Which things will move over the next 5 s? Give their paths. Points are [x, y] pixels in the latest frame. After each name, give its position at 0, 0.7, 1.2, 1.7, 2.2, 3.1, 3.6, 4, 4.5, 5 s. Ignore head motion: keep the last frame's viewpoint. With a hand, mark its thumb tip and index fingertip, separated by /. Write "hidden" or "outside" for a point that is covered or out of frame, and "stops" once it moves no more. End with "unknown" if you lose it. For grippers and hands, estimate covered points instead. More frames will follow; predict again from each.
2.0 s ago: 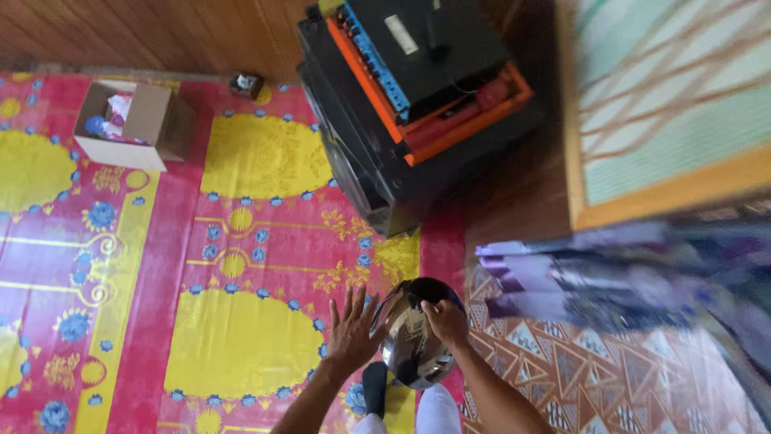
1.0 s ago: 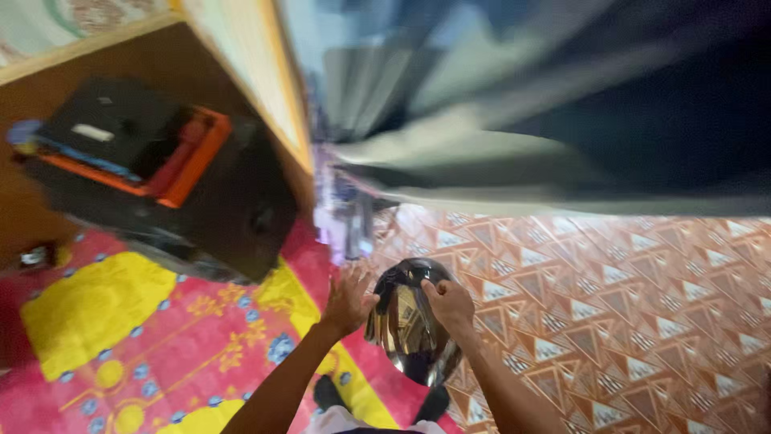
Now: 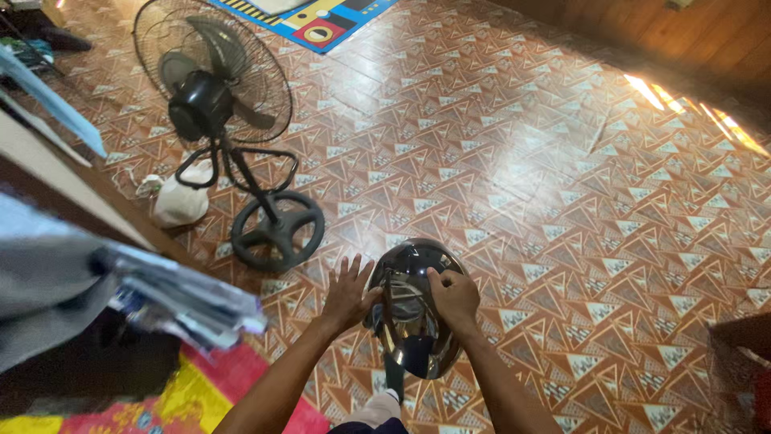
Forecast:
glossy black helmet with visor: [418, 307] [447, 189] [450, 113] [428, 55] [408, 7] outside outside outside outside outside
left hand: [381, 291]/[371, 262] [423, 181]/[417, 161] [434, 111]/[423, 98] [411, 57]/[401, 51] [382, 21]/[373, 19] outside outside outside outside outside
right hand: [431, 270]/[438, 285] [457, 156]/[464, 173] [453, 86]/[459, 100] [432, 31]/[438, 43] outside outside outside outside outside outside

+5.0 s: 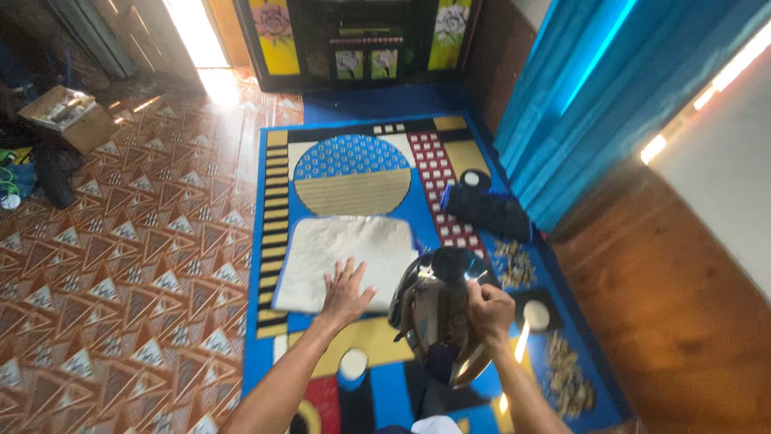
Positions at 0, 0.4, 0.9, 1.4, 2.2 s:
glossy black helmet with visor: [445, 316] [481, 215] [463, 132] [440, 58] outside
left hand: [373, 292]/[361, 264] [408, 213]/[393, 192] [405, 134]/[391, 117] [400, 70]/[388, 56] outside
right hand: [473, 280]/[477, 300] [495, 183]/[501, 198] [474, 104]/[482, 118] [449, 34]/[454, 48] outside

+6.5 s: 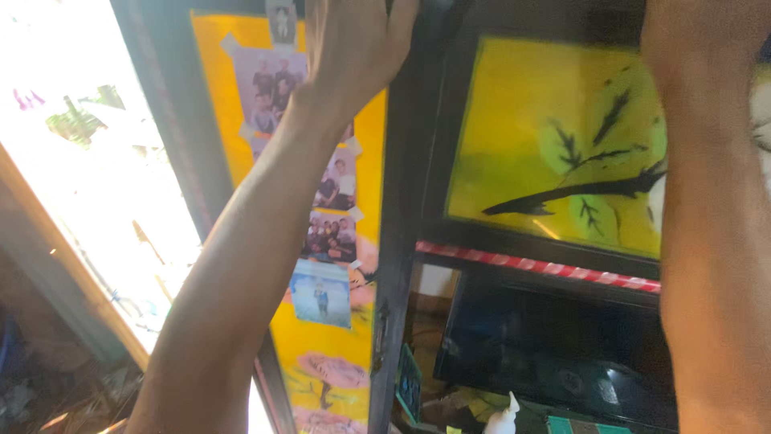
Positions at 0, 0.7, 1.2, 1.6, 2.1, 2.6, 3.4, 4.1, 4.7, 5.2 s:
left hand: [409, 4]/[386, 8] [355, 265]/[335, 221] [284, 391]/[256, 358] outside outside outside unknown
right hand: [623, 2]/outside [402, 293]/[423, 246] [340, 380]/[337, 345] outside/[267, 399] outside outside unknown

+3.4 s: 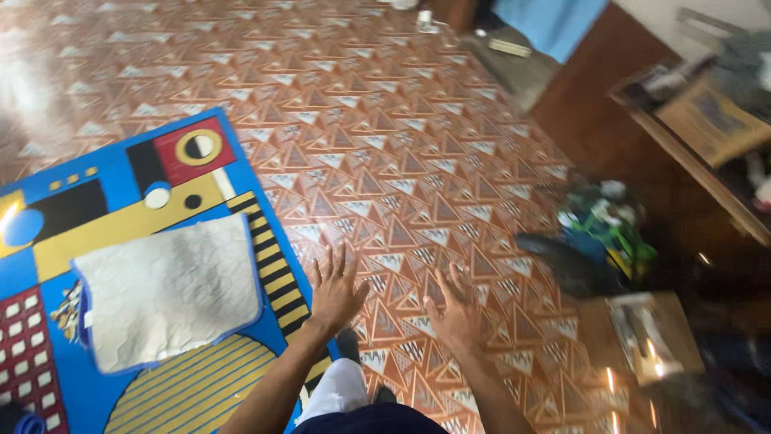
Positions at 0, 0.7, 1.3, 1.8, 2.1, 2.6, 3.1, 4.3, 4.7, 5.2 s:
left hand: [368, 285]/[355, 249] [294, 152]/[277, 124] [268, 59]/[248, 35] outside outside outside outside outside outside outside
right hand: [426, 301]/[439, 268] [348, 154]/[352, 125] [315, 56]/[315, 29] [294, 1]/outside outside outside outside outside outside outside

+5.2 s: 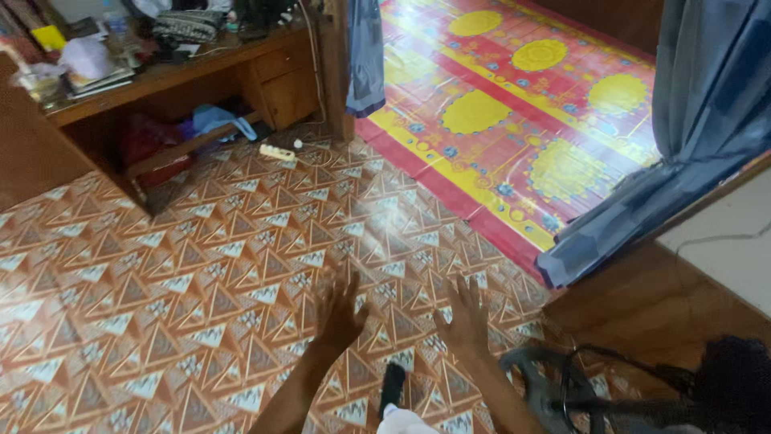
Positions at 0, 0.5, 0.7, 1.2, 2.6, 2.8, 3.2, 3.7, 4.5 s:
left hand: [368, 303]/[356, 269] [388, 196]/[380, 167] [394, 176]/[387, 150] [402, 122]/[402, 98] [517, 66]/[525, 50] [537, 62]/[548, 48] [573, 66]/[587, 53] [635, 77]/[654, 66] [721, 96]/[747, 91]
right hand: [436, 311]/[448, 279] [436, 209]/[446, 181] [437, 190]/[448, 163] [439, 143]/[455, 125] [542, 82]/[563, 75] [560, 75]/[581, 72] [592, 77]/[614, 80] [653, 85]/[674, 91] [722, 109]/[741, 119]

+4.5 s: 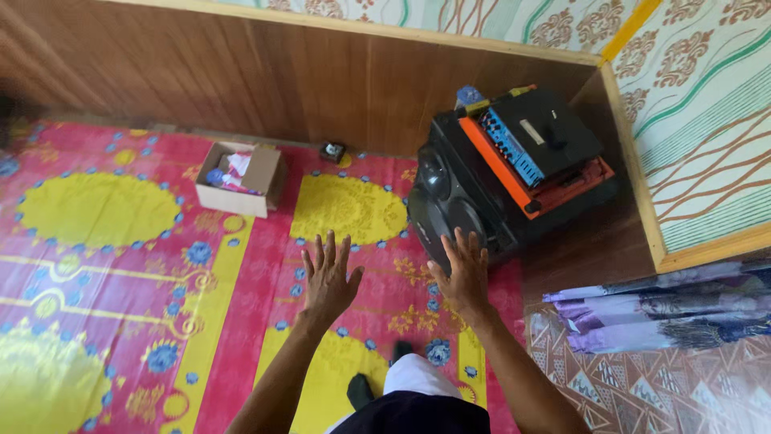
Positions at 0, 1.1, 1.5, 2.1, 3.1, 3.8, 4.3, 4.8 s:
clear plastic cup with blue lid: [469, 96] [469, 96] [469, 102] [469, 117] [306, 120] [211, 118] [201, 136] [220, 159]
left hand: [361, 269]/[346, 237] [443, 130]/[448, 99] [458, 106]/[472, 90] [458, 129]/[476, 108] [314, 134]/[298, 107] [222, 128]/[199, 110] [213, 144]/[196, 129] [228, 164]/[213, 153]
right hand: [430, 264]/[446, 235] [496, 145]/[516, 130] [516, 132]/[535, 121] [517, 114]/[533, 102] [337, 117]/[330, 93] [251, 107]/[243, 81] [254, 123]/[250, 103] [309, 159]/[310, 146]

